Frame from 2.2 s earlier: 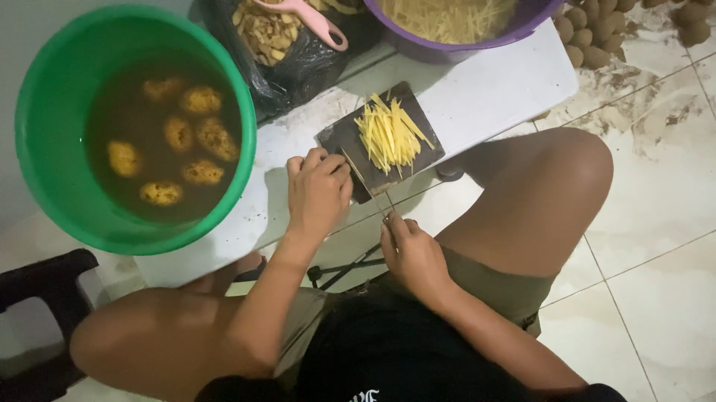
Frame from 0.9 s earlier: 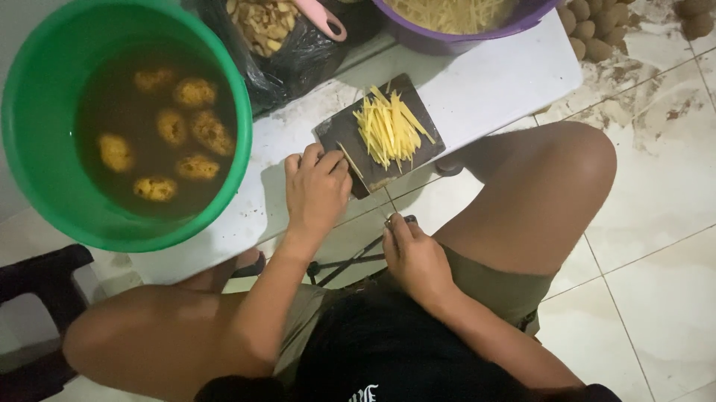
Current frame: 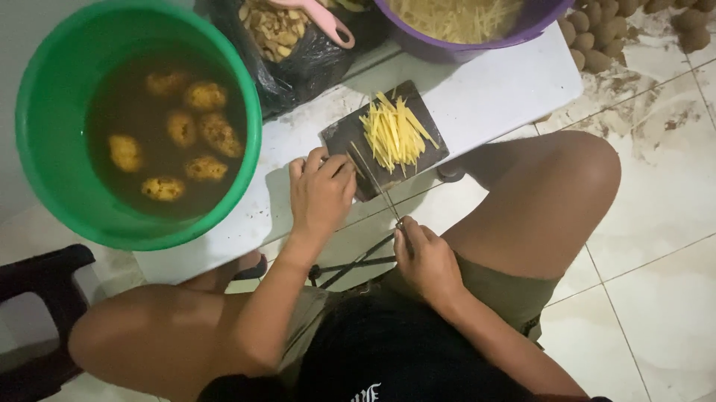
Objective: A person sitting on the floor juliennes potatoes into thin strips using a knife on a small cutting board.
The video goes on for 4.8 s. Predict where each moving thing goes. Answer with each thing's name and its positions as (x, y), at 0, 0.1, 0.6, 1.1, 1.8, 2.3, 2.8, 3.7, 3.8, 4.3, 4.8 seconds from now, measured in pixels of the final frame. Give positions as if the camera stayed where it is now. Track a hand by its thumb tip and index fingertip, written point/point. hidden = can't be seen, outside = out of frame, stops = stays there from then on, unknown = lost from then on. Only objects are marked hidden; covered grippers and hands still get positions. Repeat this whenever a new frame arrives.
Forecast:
kitchen knife: (388, 200) (386, 202) (380, 203) (394, 201) (387, 203) (385, 202) (383, 199) (390, 196) (390, 195) (398, 198) (447, 174)
thin potato slice: (349, 166) (348, 168) (347, 166) (352, 165) (348, 166) (352, 166) (351, 162) (360, 150) (360, 150) (360, 150) hidden
left hand: (352, 167)/(353, 165) (351, 168)/(352, 166) (350, 169)/(351, 166) (353, 168)/(354, 165) (348, 166)/(347, 168) (349, 167)/(348, 169) (346, 168)/(347, 166) (390, 184)/(365, 163) (396, 185)/(369, 161) (366, 145)/(358, 129) (411, 164)/(412, 139)
right hand: (398, 236)/(402, 219) (394, 235)/(398, 219) (389, 235)/(395, 218) (407, 236)/(409, 224) (399, 235)/(400, 222) (397, 237)/(398, 224) (397, 233)/(398, 221) (402, 230)/(406, 208) (401, 230)/(406, 210) (404, 226)/(405, 210) (452, 202)/(440, 189)

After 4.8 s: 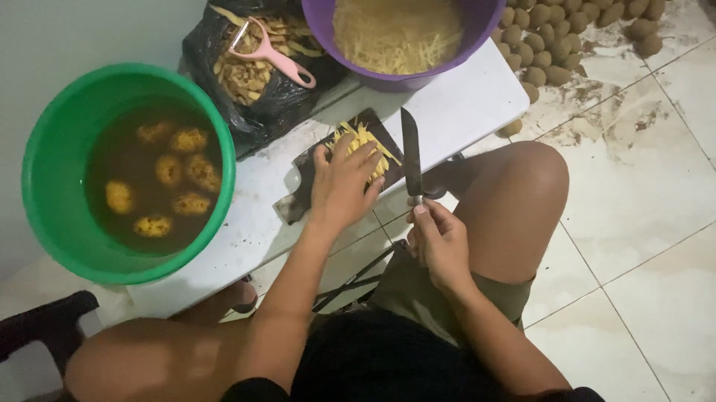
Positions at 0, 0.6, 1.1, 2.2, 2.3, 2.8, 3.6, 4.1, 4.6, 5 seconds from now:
left hand: (381, 179)/(380, 156) (357, 184)/(355, 166) (370, 177)/(378, 167) (345, 147)/(343, 140) (343, 150)/(344, 141) (343, 158)/(341, 142) (358, 160)/(373, 150) (361, 168)/(366, 157) (369, 168)/(375, 158) (384, 171)/(375, 154)

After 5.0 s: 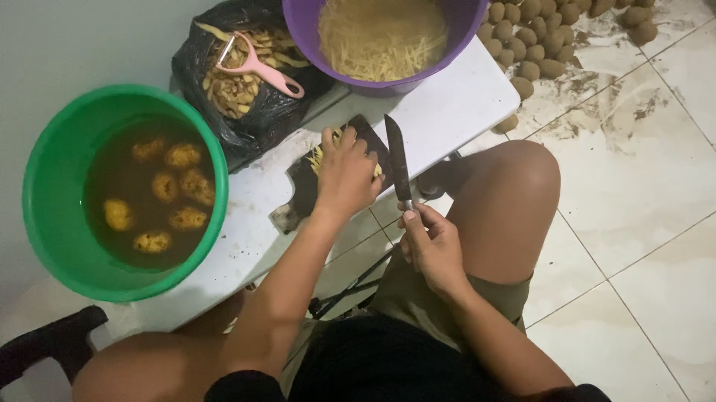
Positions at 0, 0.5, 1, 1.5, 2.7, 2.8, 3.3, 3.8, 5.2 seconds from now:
kitchen knife: (403, 190) (404, 189) (403, 188) (362, 224) (363, 212) (362, 212) (364, 209) (380, 201) (350, 219)
thin potato slice: hidden hidden (336, 158) (292, 194) (315, 183) (316, 183) (317, 182) (325, 180) (318, 184)
left hand: (380, 174)/(370, 158) (373, 164)/(369, 163) (344, 146)/(344, 146) (273, 188)/(282, 197) (305, 170)/(304, 174) (305, 169)/(304, 173) (320, 183)/(316, 180) (333, 176)/(331, 168) (319, 196)/(317, 189)
right hand: (409, 213)/(398, 206) (411, 215)/(401, 206) (410, 214)/(399, 206) (373, 244)/(375, 229) (378, 239)/(380, 222) (377, 239)/(379, 223) (380, 235)/(376, 225) (403, 214)/(385, 220) (360, 241)/(363, 230)

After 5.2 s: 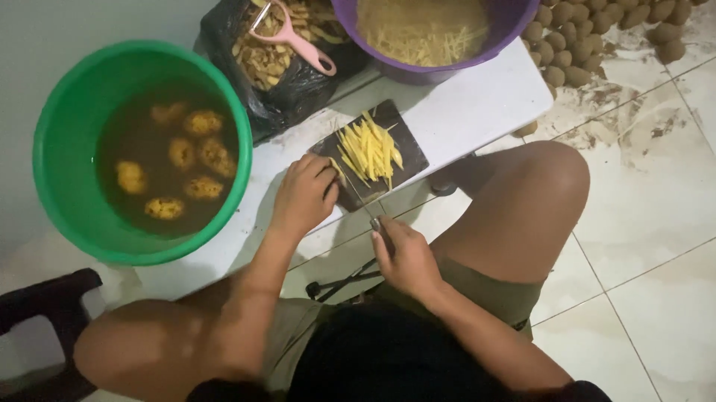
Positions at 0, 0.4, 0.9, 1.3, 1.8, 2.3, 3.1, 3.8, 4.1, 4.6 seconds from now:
right hand: (376, 232)/(378, 221) (372, 233)/(377, 218) (372, 233)/(375, 219) (373, 235)/(377, 218) (378, 240)/(382, 222) (373, 238)/(377, 220) (381, 238)/(388, 223) (373, 238)/(381, 220) (382, 248)/(385, 232) (379, 237)/(381, 225)

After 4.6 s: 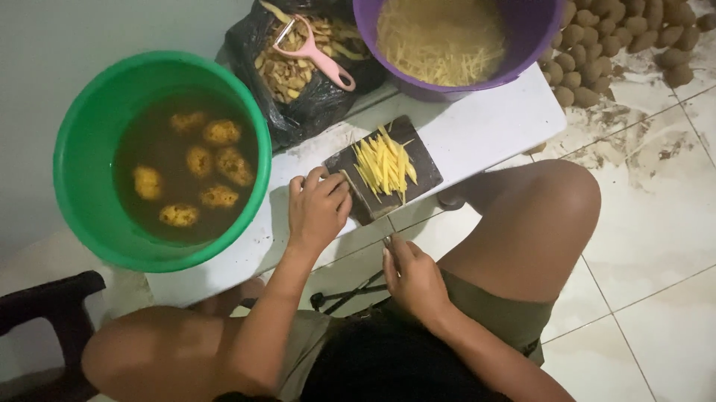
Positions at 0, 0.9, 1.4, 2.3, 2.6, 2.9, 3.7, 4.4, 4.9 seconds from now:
kitchen knife: (376, 223) (385, 230) (376, 222) (415, 203) (449, 196) (446, 198) (442, 201) stops
left hand: (349, 189)/(349, 187) (349, 188)/(348, 185) (342, 192)/(339, 190) (355, 182)/(358, 173) (383, 162)/(396, 151) (377, 166)/(388, 161) (402, 171)/(386, 159) (397, 162)/(383, 151) (379, 148)/(381, 140)
right hand: (388, 252)/(390, 240) (396, 263)/(401, 246) (387, 249)/(390, 235) (420, 233)/(418, 220) (453, 224)/(454, 209) (452, 225)/(452, 211) (449, 228)/(447, 213) stops

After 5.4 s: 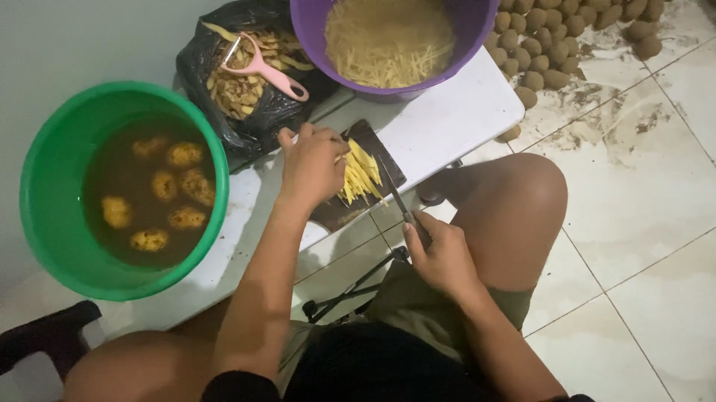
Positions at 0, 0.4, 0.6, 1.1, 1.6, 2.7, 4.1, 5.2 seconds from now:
kitchen knife: (401, 202) (401, 202) (403, 200) (394, 200) (349, 224) (361, 218) (361, 219) (340, 222)
small potato slice: hidden hidden hidden (328, 142) (299, 183) (300, 185) (312, 188) (310, 187)
left hand: (340, 163)/(345, 152) (355, 157)/(361, 152) (355, 154)/(359, 152) (324, 155)/(323, 143) (300, 192)/(299, 186) (302, 192)/(299, 194) (322, 203)/(317, 202) (310, 196)/(315, 191)
right hand: (409, 228)/(415, 216) (412, 228)/(416, 217) (414, 226)/(417, 216) (408, 229)/(408, 214) (365, 247)/(368, 232) (377, 243)/(379, 228) (376, 245)/(378, 234) (352, 248)/(356, 233)

